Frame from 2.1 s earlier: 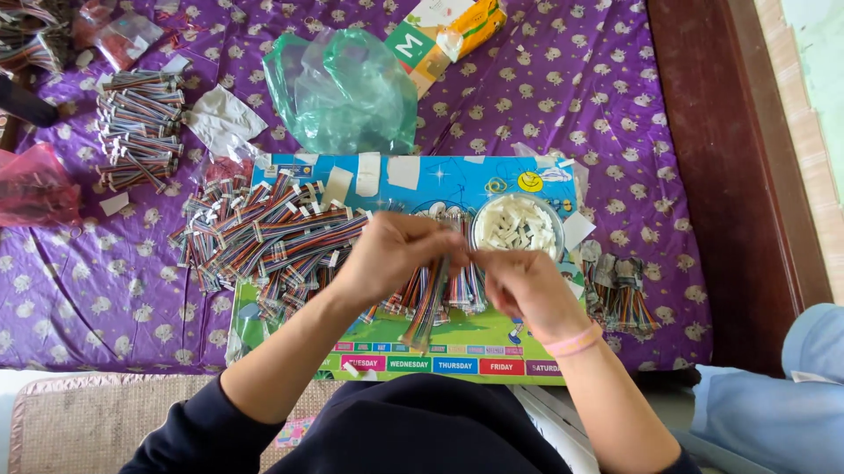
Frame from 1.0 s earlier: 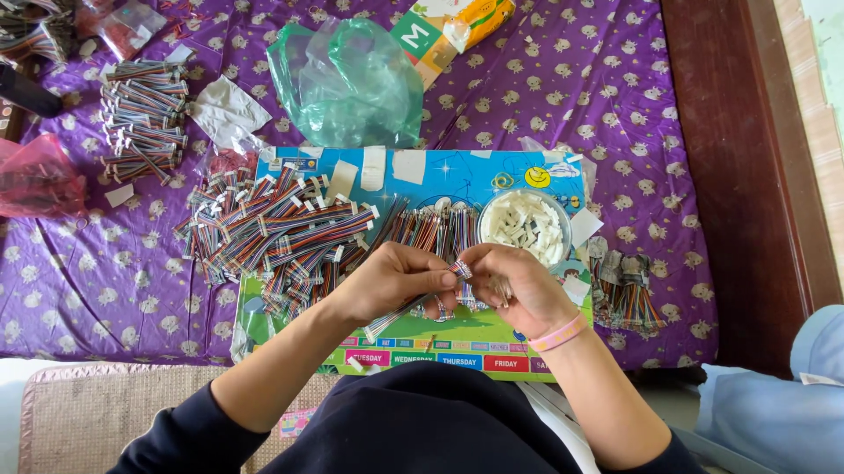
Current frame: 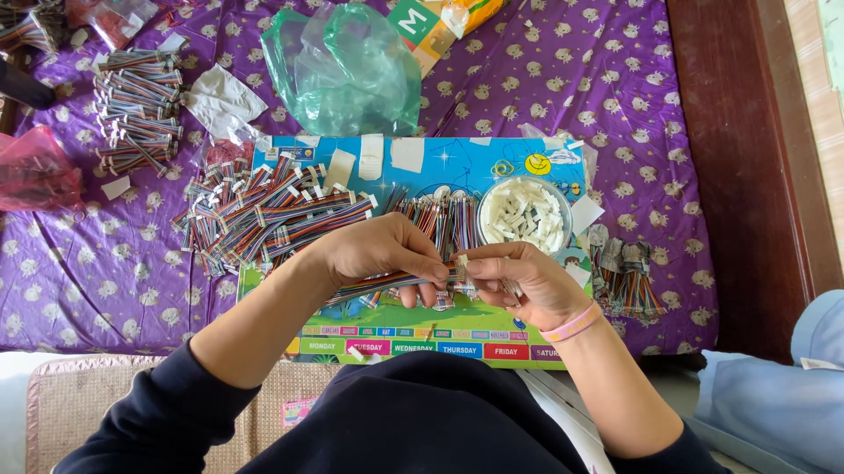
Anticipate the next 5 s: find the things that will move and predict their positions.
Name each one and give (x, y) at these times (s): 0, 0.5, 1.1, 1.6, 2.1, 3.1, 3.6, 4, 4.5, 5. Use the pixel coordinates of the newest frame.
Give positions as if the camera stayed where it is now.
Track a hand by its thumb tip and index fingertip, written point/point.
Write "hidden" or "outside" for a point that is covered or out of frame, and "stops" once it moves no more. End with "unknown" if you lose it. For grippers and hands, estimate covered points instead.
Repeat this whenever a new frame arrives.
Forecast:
multicolored ribbon cable: (389, 280) (389, 282) (389, 283) (384, 288) (386, 287) (324, 219) (315, 214) stops
multicolored ribbon cable: hidden hidden hidden hidden hidden hidden hidden (462, 248) (444, 208) (447, 226)
small white plastic connector: (462, 262) (462, 263) (461, 265) (456, 263) (454, 267) (381, 206) (371, 204) stops
left hand: (447, 278)/(450, 282) (446, 281)/(450, 285) (446, 281)/(450, 284) (449, 277)/(451, 287) (438, 277)/(439, 296) (377, 222)/(376, 223) (460, 275)/(453, 283) (465, 266)/(458, 274) (473, 243)/(476, 249) (451, 191)/(459, 198)
right hand: (472, 269)/(458, 256) (471, 268)/(458, 256) (467, 272)/(458, 262) (461, 271)/(457, 264) (455, 276)/(453, 267) (480, 249)/(478, 265) (464, 288)/(472, 295) (464, 276)/(466, 285) (464, 270)/(468, 272) (462, 286)/(468, 290)

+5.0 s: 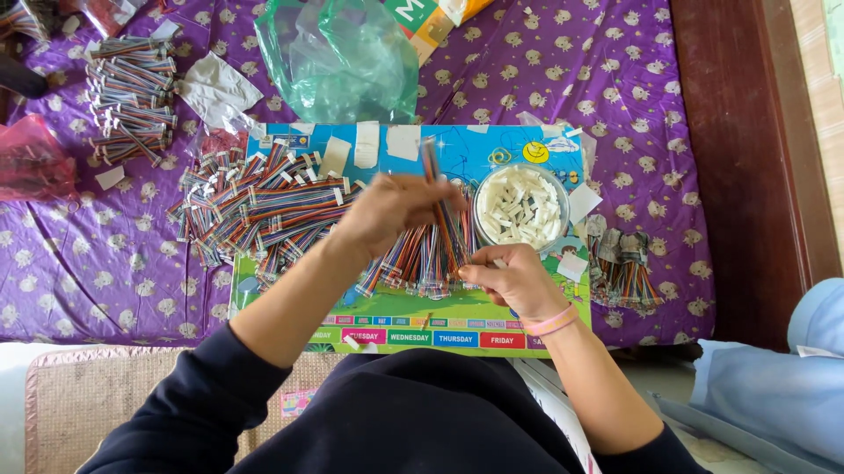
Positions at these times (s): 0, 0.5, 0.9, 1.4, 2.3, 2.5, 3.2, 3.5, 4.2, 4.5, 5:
multicolored ribbon cable: (442, 211) (439, 272) (428, 275) (423, 270) (408, 276) (402, 271) (386, 251) (385, 250) (384, 252) (385, 258) (388, 269)
left hand: (445, 174)/(454, 182) (474, 226)/(475, 233) (473, 228)/(470, 234) (470, 224)/(468, 233) (456, 248)/(459, 254) (453, 249)/(456, 253) (445, 242)/(451, 244) (444, 250)/(448, 252) (445, 250)/(449, 255) (444, 255)/(448, 259) (450, 250)/(454, 263)
right hand: (457, 272)/(462, 276) (475, 203)/(471, 214) (480, 204)/(474, 225) (489, 205)/(474, 231) (473, 234)/(453, 220) (464, 242)/(450, 226) (467, 242)/(458, 227) (469, 243)/(458, 226) (469, 245)/(459, 232) (462, 247)/(456, 236) (457, 245)/(456, 237)

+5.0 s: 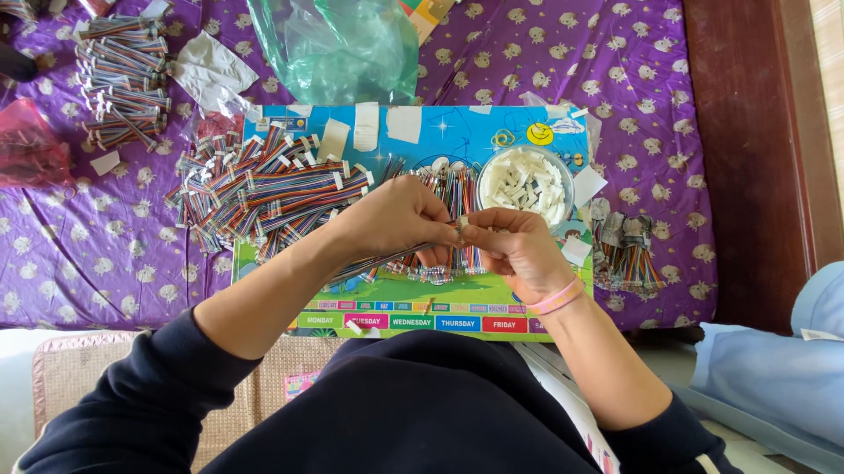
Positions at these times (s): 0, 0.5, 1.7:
multicolored ribbon cable: (392, 255) (393, 246) (397, 234)
left hand: (455, 237)/(459, 250) (447, 234)/(453, 253) (442, 223)/(419, 235)

